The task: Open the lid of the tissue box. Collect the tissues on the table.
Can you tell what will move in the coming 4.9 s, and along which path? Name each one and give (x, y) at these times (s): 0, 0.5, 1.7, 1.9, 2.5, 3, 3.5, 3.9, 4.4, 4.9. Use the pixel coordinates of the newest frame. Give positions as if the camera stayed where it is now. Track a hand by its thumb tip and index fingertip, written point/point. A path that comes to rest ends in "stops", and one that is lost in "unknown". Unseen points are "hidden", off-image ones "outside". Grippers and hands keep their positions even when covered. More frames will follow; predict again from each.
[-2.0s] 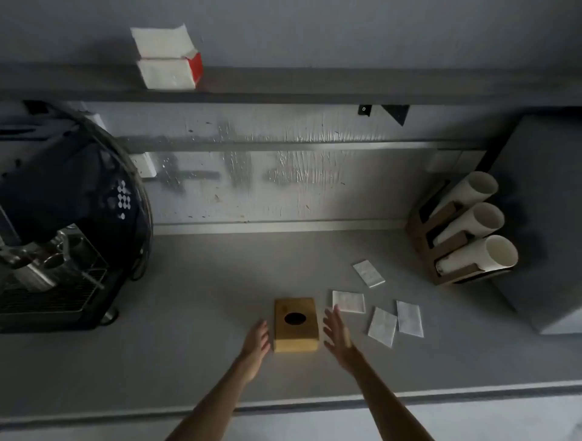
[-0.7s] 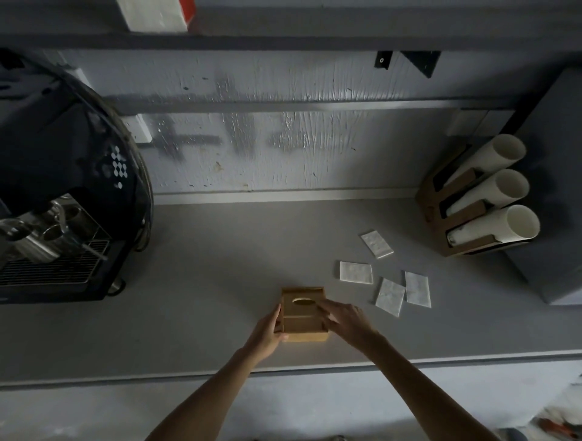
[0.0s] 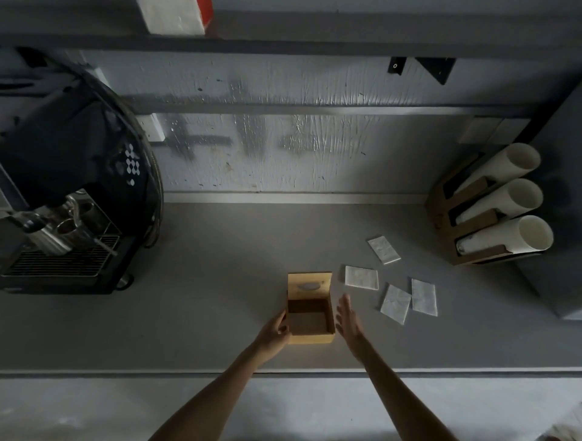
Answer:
wooden tissue box with hinged lid: (310, 315) (311, 315) (322, 306) stops
folded white tissue: (396, 304) (396, 304) (389, 304) (393, 299) (426, 289) (423, 294) (411, 287) (393, 235) (384, 248) (384, 245)
folded white tissue: (424, 297) (424, 297) (424, 297) (424, 297) (424, 297) (420, 299) (412, 293) hidden hidden hidden
left hand: (294, 336)/(296, 311) (298, 337)/(300, 314) (310, 328)/(304, 306) (311, 327)/(306, 305) (310, 328)/(303, 310) stops
right hand: (344, 296)/(335, 298) (355, 320)/(348, 321) (400, 309)/(401, 308) (402, 305)/(404, 301) (434, 294)/(436, 288) (427, 297)/(434, 293) (419, 291)/(421, 287) (398, 238)/(401, 235) (384, 250)/(388, 247) (384, 246)/(390, 242)

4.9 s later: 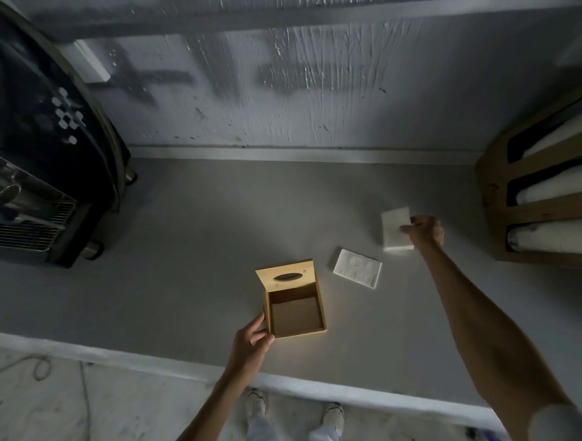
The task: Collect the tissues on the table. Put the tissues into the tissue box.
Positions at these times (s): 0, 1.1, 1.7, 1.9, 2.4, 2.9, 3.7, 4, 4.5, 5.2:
folded white tissue: (397, 228) (355, 267) (354, 323) (358, 355) (393, 383) (382, 373) (383, 381) (383, 382) (378, 379) (380, 384)
left hand: (272, 337)/(265, 309) (271, 337)/(263, 312) (274, 339)/(246, 319) (337, 381)/(309, 358) (391, 382)/(382, 375) (377, 379)/(372, 356) (369, 376)/(376, 364) (364, 380)/(371, 369) (353, 378)/(362, 362) (354, 377)/(359, 367)
right hand: (397, 229)/(408, 222) (359, 266)/(362, 253) (368, 310)/(374, 305) (360, 362)/(360, 358) (404, 387)/(419, 363) (391, 388)/(402, 353) (399, 389)/(389, 377) (405, 390)/(398, 377) (395, 399)/(406, 362) (408, 392)/(408, 386)

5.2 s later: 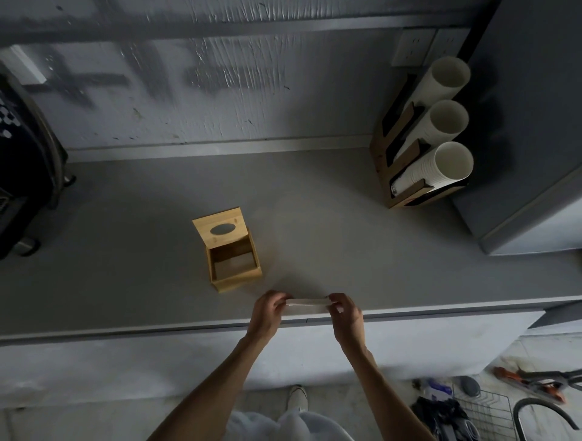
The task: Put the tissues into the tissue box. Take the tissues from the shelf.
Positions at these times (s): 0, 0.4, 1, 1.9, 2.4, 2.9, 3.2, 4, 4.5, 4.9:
folded white tissue: (307, 305) (305, 298) (234, 254) (231, 263) (228, 265) (226, 268) stops
left hand: (287, 304)/(291, 296) (285, 298)/(288, 297) (213, 263)/(210, 262) (220, 267)/(221, 263) (222, 275)/(219, 270) (216, 261)/(217, 261) (201, 270)/(194, 256) (188, 277)/(196, 284) (122, 265)/(130, 265) outside/(3, 186)
right hand: (329, 307)/(328, 302) (326, 303)/(326, 298) (257, 252)/(255, 246) (243, 248)/(245, 253) (228, 257)/(234, 254) (236, 251)/(231, 250) (248, 247)/(246, 245) (260, 254)/(250, 266) (191, 276)/(211, 259) (11, 179)/(48, 162)

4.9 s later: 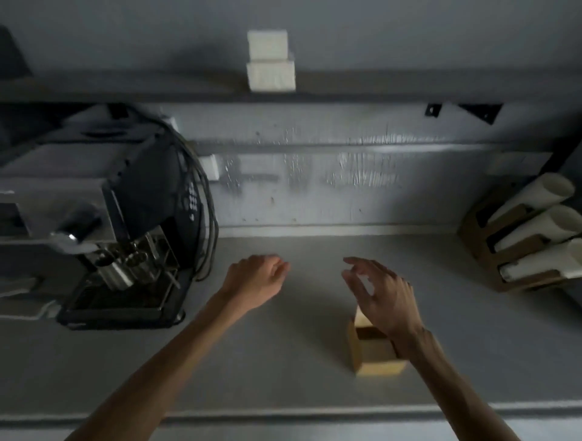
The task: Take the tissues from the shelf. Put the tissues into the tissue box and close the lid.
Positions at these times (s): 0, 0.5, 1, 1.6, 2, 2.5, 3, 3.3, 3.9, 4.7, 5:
thick stack of white tissues: (268, 45) (268, 45) (268, 45) (270, 55) (265, 43) outside (316, 161) (374, 258) (484, 343) (449, 381) (451, 381)
left hand: (288, 264)/(276, 271) outside outside/(226, 22) (248, 16)/(260, 51) (255, 28)/(258, 42) outside (290, 147)/(309, 132) (348, 249)/(369, 244) (472, 352)/(493, 316) (454, 387)/(450, 354) (442, 386)/(443, 366)
right hand: (347, 273)/(345, 259) outside outside/(318, 13) (286, 10)/(293, 56) (273, 20)/(280, 46) (270, 11)/(280, 13) (324, 173)/(329, 141) (388, 275)/(388, 250) (501, 358)/(504, 333) (462, 404)/(449, 349) (472, 385)/(457, 363)

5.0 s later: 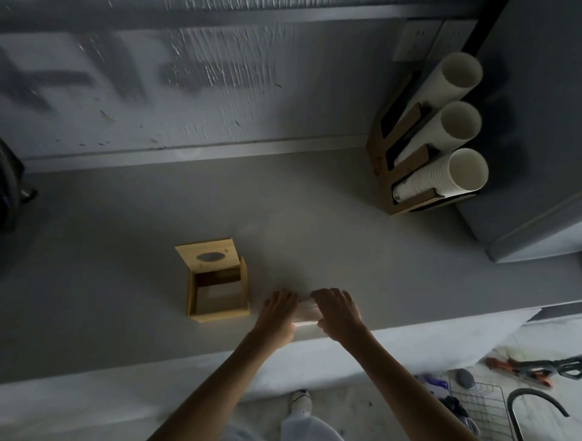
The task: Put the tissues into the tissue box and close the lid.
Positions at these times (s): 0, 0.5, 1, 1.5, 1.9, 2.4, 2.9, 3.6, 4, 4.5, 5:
thick stack of white tissues: (307, 311) (303, 311) (303, 313) (303, 312) (303, 311) (303, 314) (289, 338) (214, 292) stops
left hand: (288, 321)/(295, 299) (291, 326)/(290, 300) (289, 332)/(280, 290) (287, 340)/(282, 296) (300, 323)/(289, 295) (288, 323)/(284, 305) (271, 351)/(270, 331) (192, 298)/(196, 303) (190, 294)/(201, 289) (192, 293)/(193, 285) (191, 286)/(196, 293)
right hand: (322, 316)/(313, 294) (318, 326)/(315, 298) (321, 343)/(328, 295) (324, 342)/(329, 295) (320, 336)/(324, 294) (322, 326)/(325, 304) (307, 341)/(309, 320) (233, 286)/(240, 275) (231, 279)/(238, 272) (234, 281)/(238, 278) (232, 287)/(234, 279)

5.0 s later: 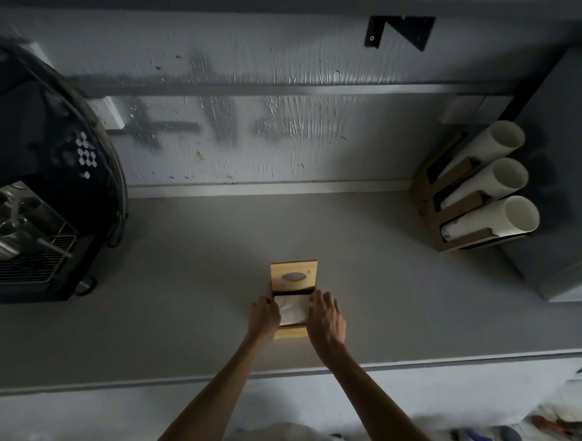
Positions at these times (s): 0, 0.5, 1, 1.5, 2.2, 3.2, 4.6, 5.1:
left hand: (272, 303)/(272, 311) (280, 308)/(270, 303) (282, 304)/(279, 307) (281, 302)/(276, 309) (280, 303)/(276, 311) (288, 325)/(285, 311) (268, 296)/(274, 301) (263, 272)/(264, 273)
right hand: (313, 306)/(313, 299) (283, 310)/(283, 305) (272, 306)/(279, 305) (276, 305)/(280, 307) (284, 319)/(292, 299) (292, 345)/(299, 312) (320, 301)/(322, 298) (341, 284)/(326, 279)

